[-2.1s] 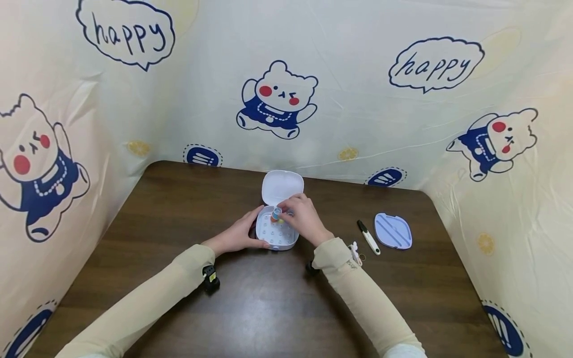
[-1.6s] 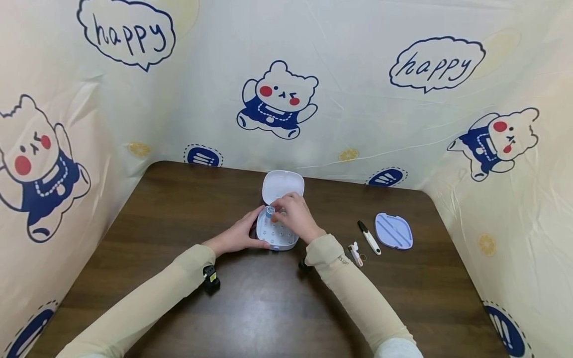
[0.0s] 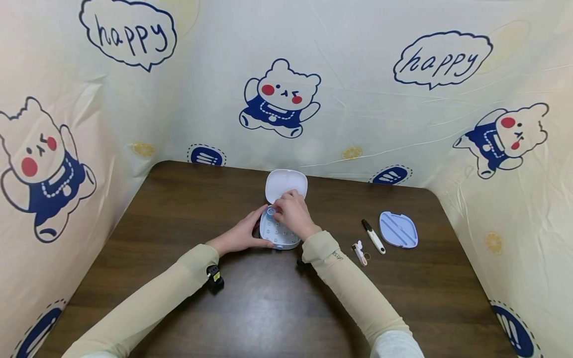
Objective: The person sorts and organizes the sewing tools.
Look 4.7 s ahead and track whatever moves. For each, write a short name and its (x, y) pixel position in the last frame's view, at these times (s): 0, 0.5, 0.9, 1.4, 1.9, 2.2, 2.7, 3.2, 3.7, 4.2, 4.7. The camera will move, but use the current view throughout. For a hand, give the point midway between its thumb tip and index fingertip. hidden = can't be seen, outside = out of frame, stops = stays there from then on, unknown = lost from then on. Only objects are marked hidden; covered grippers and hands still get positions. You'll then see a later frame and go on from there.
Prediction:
right hand: (264, 212) (264, 213) (263, 213) (263, 213) (264, 213) (268, 214) (280, 214) (298, 215) (321, 217) (344, 218) (367, 226)

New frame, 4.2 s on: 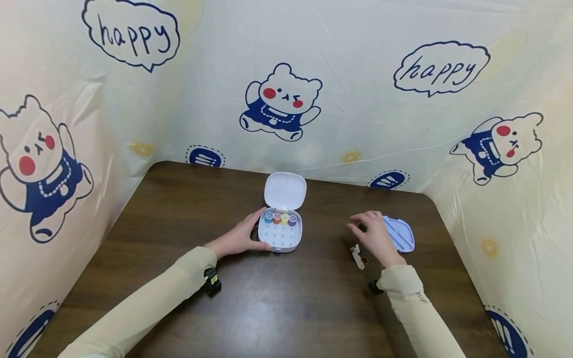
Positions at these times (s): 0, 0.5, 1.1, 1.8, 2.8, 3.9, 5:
right hand: (342, 222) (365, 230) (381, 231) (392, 239) (393, 240) (395, 242) (386, 237)

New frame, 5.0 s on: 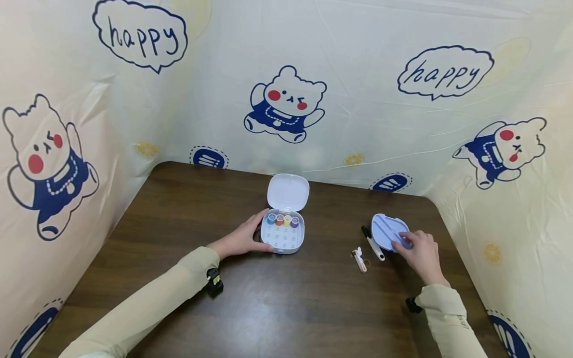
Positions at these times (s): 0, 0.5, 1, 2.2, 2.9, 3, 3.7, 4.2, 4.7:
lavender insert tray: (390, 233) (383, 232) (377, 232) (356, 229) (339, 229) (337, 229) (322, 229) (309, 229) (298, 229)
right hand: (389, 240) (382, 239) (375, 239) (356, 238) (338, 236) (336, 236) (320, 235) (308, 235) (298, 234)

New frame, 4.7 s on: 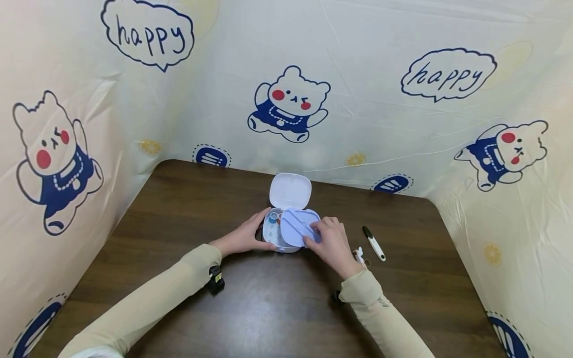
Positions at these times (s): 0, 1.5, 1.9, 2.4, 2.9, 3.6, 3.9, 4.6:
lavender insert tray: (300, 228) (285, 228) stops
right hand: (300, 234) (283, 233) (282, 232) (282, 233) (282, 233) (282, 234) (282, 234) (288, 231)

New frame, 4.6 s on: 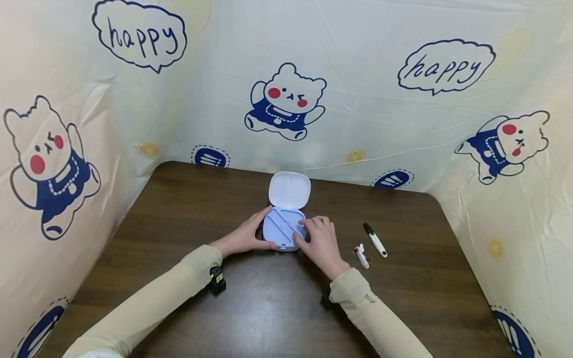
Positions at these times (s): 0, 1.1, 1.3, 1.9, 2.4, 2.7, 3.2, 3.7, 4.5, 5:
right hand: (288, 230) (334, 232) (345, 232) (369, 238) (372, 245) (373, 246) (372, 247) (373, 248) (362, 255) (361, 258)

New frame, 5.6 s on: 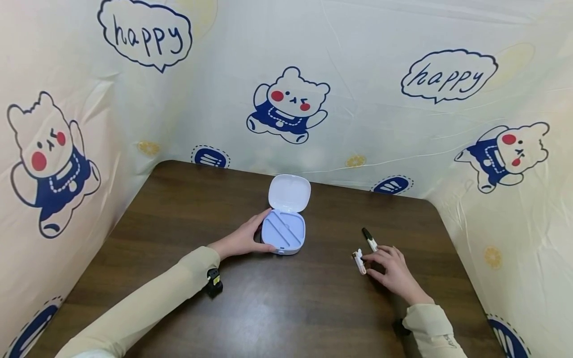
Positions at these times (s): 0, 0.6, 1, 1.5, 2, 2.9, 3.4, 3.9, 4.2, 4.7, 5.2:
gold thimble ring: (367, 265) (368, 265) (367, 264) (367, 263) (364, 257) (346, 250) (334, 247) (325, 246) (320, 244) (310, 243) (301, 241)
right hand: (358, 266) (360, 266) (360, 267) (362, 264) (358, 259) (339, 252) (327, 250) (317, 247) (313, 247) (302, 245) (292, 242)

